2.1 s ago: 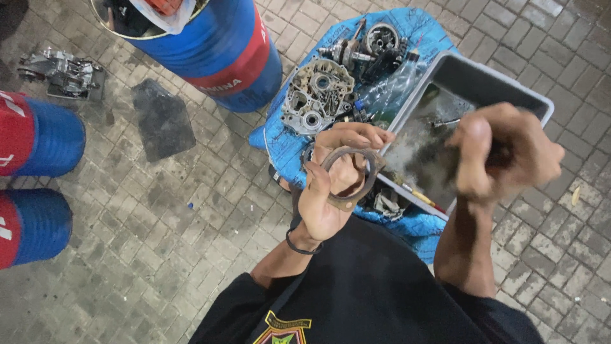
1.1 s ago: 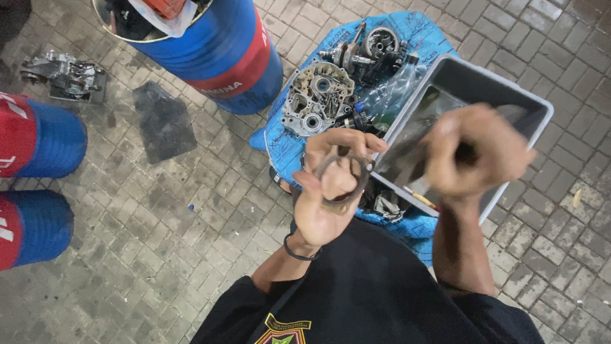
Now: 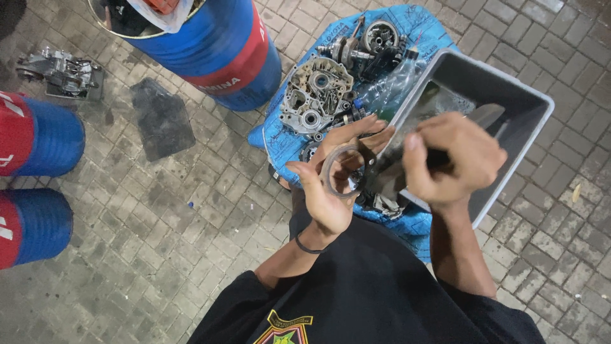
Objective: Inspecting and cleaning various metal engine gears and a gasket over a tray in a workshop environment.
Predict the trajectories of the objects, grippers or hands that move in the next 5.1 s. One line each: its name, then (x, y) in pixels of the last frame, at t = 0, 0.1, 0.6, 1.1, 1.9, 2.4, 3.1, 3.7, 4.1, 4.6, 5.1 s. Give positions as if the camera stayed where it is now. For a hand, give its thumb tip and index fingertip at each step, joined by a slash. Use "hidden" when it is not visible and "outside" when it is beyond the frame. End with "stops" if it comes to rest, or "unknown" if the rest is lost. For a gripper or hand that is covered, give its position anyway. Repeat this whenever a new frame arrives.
brown metal ring gasket: (347, 170) (343, 174) (344, 175) (347, 181) (327, 176) (333, 176) (335, 187) (327, 195) (327, 191) (336, 192) (351, 200)
wooden-handled wire brush: (432, 155) (419, 165) (430, 161) (438, 159) (440, 165) (409, 176) (392, 179) (391, 173) (395, 174) (413, 166) (431, 183)
left hand: (291, 165)/(369, 127) (283, 169)/(365, 125) (285, 171)/(367, 127) (288, 174)/(375, 137) (263, 165)/(349, 128) (270, 183)/(344, 125) (297, 195)/(334, 166) (299, 227)/(329, 185) (294, 223)/(331, 177) (293, 216)/(335, 173) (307, 215)/(353, 180)
right hand: (419, 136)/(413, 145) (393, 151)/(398, 163) (402, 140)/(403, 153) (418, 126)/(421, 151) (459, 115)/(444, 142) (412, 135)/(393, 160) (382, 131)/(375, 147) (403, 132)/(394, 144) (408, 139)/(398, 148) (426, 122)/(416, 129) (437, 152)/(427, 162)

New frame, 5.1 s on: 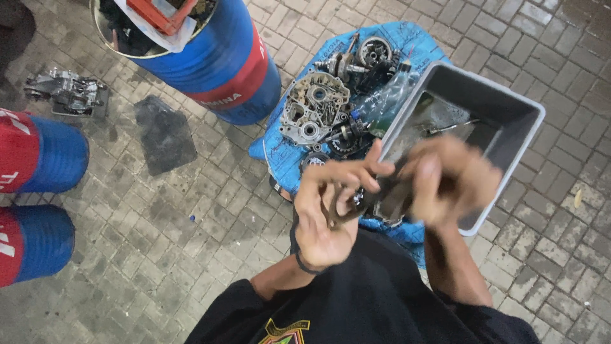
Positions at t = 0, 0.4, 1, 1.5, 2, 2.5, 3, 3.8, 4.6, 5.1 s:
brown metal ring gasket: (347, 203) (355, 190) (379, 150) (380, 161) (381, 174) (388, 181) (396, 185) (389, 185) (397, 188) (385, 194)
wooden-handled wire brush: (425, 186) (432, 199) (424, 189) (445, 177) (449, 173) (463, 179) (480, 172) (469, 162) (473, 159) (462, 152)
left hand: (306, 218)/(349, 184) (295, 156)/(355, 151) (358, 158)/(358, 127) (364, 179)/(375, 168) (370, 193)/(379, 190) (372, 199)/(380, 185) (379, 202)/(387, 191) (371, 196)/(383, 188) (380, 203)/(384, 201) (374, 204)/(374, 203)
right hand: (429, 156)/(421, 166) (416, 172)/(405, 168) (413, 147)/(408, 154) (458, 140)/(455, 147) (467, 131)/(468, 142) (480, 144)/(481, 149) (484, 147)/(491, 151) (460, 145)/(456, 155) (479, 125)/(472, 132) (459, 123)/(451, 135)

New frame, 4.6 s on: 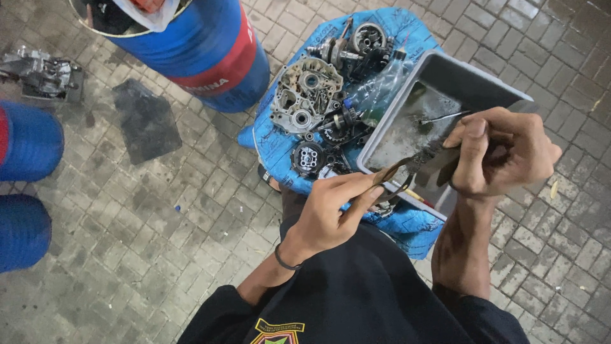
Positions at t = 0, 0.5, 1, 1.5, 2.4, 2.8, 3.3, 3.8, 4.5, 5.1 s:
brown metal ring gasket: (395, 178) (383, 185) (382, 181) (379, 173) (354, 171) (361, 128) (389, 164) (392, 175) (382, 182) (372, 206)
wooden-handled wire brush: (475, 149) (465, 142) (467, 148) (462, 153) (412, 186) (398, 178) (437, 165) (456, 156) (438, 160) (424, 159)
left hand: (378, 194)/(381, 192) (373, 194)/(372, 193) (366, 182)/(373, 188) (364, 177)/(376, 174) (339, 149)/(350, 166) (346, 148)/(363, 156) (373, 177)/(360, 191) (372, 184)/(352, 206) (370, 184)/(351, 212) (365, 194)/(350, 222)
right hand: (484, 114)/(474, 121) (464, 111)/(453, 124) (469, 135)/(452, 157) (448, 136)/(436, 167) (381, 166)/(381, 168) (385, 142)/(383, 146) (408, 159)/(407, 163) (436, 146)/(432, 152) (397, 178)/(395, 175) (386, 175)/(384, 183)

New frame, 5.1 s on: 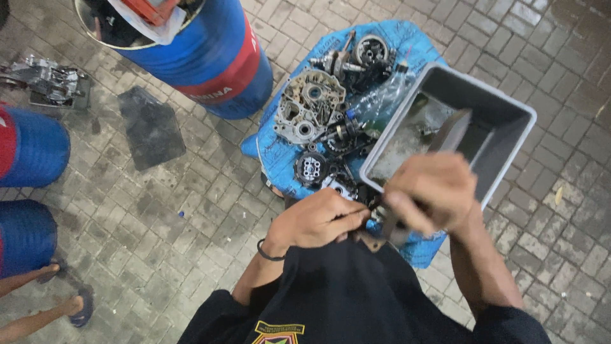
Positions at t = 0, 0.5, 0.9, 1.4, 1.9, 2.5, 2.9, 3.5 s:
brown metal ring gasket: (375, 223) (371, 221) (380, 221) (381, 188) (362, 200) (381, 223) (389, 235) (397, 244)
wooden-handled wire brush: (427, 179) (417, 197) (441, 180) (414, 219) (422, 228) (427, 222) (444, 210) (453, 217)
left hand: (368, 211)/(353, 238) (371, 213)/(355, 240) (358, 215)/(340, 232) (353, 178)/(367, 165) (343, 225)/(353, 144) (379, 248)/(386, 202) (379, 267)/(390, 218) (379, 274)/(401, 221)
right hand: (389, 195)/(387, 201) (370, 226)/(363, 223) (430, 149)/(420, 158) (399, 188)/(397, 188) (425, 222)/(412, 202) (437, 178)/(432, 171) (463, 176)/(454, 172) (476, 194)/(477, 184)

